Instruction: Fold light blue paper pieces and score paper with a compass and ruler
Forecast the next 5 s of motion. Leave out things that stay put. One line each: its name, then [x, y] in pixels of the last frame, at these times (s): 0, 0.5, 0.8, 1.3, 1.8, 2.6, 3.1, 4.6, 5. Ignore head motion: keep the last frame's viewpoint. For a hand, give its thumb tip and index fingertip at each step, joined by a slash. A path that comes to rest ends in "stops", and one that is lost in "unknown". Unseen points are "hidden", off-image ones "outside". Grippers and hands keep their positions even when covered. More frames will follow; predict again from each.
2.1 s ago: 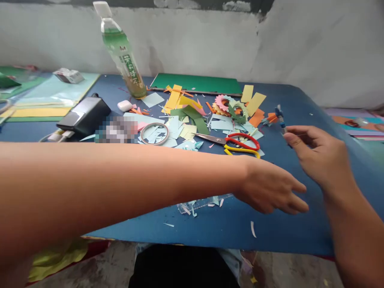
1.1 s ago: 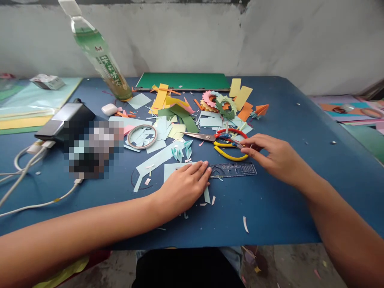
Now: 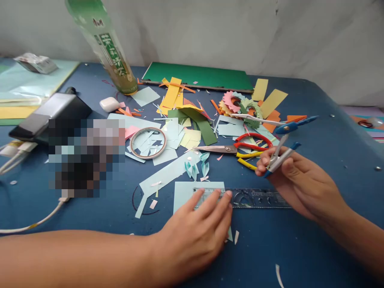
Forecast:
blue and silver drawing compass: [283, 142] [324, 127] outside outside [321, 152] [293, 176] [298, 164] [382, 151] [337, 134]
clear plastic ruler: [243, 198] [264, 208] [289, 255] [316, 186] [254, 193] [245, 195] [254, 200] hidden [248, 195]
left hand: [226, 229]/[231, 205] [205, 215]/[222, 209] [249, 236]/[233, 219] [319, 225]/[279, 218] [212, 220]/[221, 206] [215, 216]/[226, 203] [218, 230]/[230, 213] unknown
right hand: [282, 158]/[267, 156] [322, 140]/[307, 136] [375, 132]/[347, 131] [378, 126]/[356, 129] [304, 163]/[300, 156] [277, 192]/[276, 186] [288, 176]/[273, 168] [329, 168]/[383, 132] [331, 120]/[329, 102]

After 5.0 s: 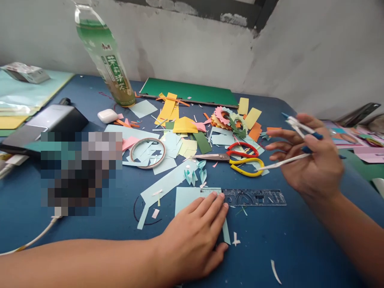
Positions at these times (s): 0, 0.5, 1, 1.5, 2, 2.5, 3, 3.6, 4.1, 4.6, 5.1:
blue and silver drawing compass: [303, 142] [254, 153] [237, 157] [237, 152] [235, 158] [234, 164] [234, 165] [247, 167] [252, 166] stops
clear plastic ruler: [244, 197] [243, 196] [238, 195] [236, 194] [233, 198] [208, 195] [208, 196] [228, 195] stops
left hand: [227, 247]/[230, 207] [228, 244]/[230, 206] [229, 242]/[229, 206] [227, 237]/[228, 205] [230, 240]/[227, 207] [230, 239]/[226, 207] [230, 241]/[226, 208] [231, 243]/[227, 204] [229, 240]/[226, 204] [229, 238]/[226, 203] [230, 237]/[226, 204]
right hand: [298, 133]/[295, 119] [245, 137]/[231, 154] [227, 143]/[215, 157] [224, 158]/[235, 163] [214, 184]/[214, 178] [213, 185]/[211, 186] [212, 184]/[214, 187] [225, 186]/[228, 186] [229, 186]/[233, 185] stops

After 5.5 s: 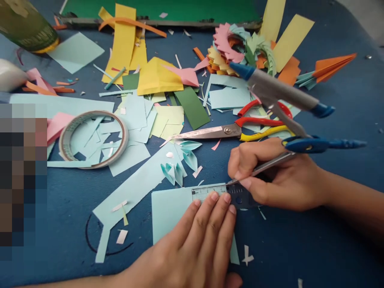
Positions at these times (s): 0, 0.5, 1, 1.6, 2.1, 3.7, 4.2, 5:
blue and silver drawing compass: [294, 136] outside [338, 266] [361, 263] [342, 272] hidden hidden [288, 200]
clear plastic ruler: [246, 196] [251, 199] [263, 219] [266, 222] [259, 225] hidden hidden [246, 210]
notched light blue paper sheet: [176, 210] [176, 210] [185, 202] [193, 216] [230, 213] hidden hidden [214, 186]
left hand: [238, 273]/[232, 213] [238, 273]/[238, 216] [224, 270]/[234, 230] [178, 237]/[187, 210] outside/[190, 274] unknown
right hand: [240, 181]/[252, 187] [286, 175]/[258, 174] [284, 230]/[308, 236] [310, 238]/[311, 229] [293, 238]/[281, 227] unknown

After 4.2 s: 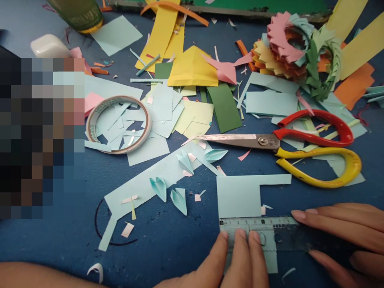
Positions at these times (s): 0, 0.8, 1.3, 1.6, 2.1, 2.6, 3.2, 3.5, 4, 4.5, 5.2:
clear plastic ruler: hidden [270, 239] [300, 241] [302, 239] [304, 239] [304, 238] [292, 241] [292, 242] [296, 243] [295, 246] outside
notched light blue paper sheet: hidden [233, 200] [228, 199] [230, 201] [230, 199] [232, 199] [240, 208] [242, 208] [242, 208] [243, 209] [268, 272]

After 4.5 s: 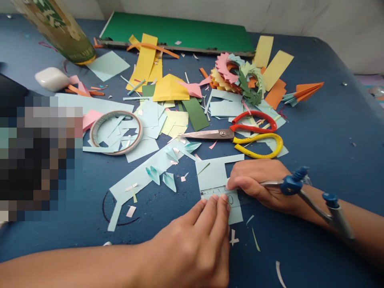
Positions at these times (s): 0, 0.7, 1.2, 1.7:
blue and silver drawing compass: [299, 190] [330, 239] [323, 265] outside
clear plastic ruler: [247, 196] [301, 246] [272, 244] [273, 251]
notched light blue paper sheet: [215, 181] [233, 217] [217, 211] [190, 212]
left hand: [226, 239]/[231, 216] [226, 215]/[222, 201] [211, 202]/[193, 179] [191, 176]/[197, 174]
right hand: [237, 180]/[232, 193] [272, 233]/[271, 212] [262, 248]/[277, 244] [286, 254]/[305, 263]

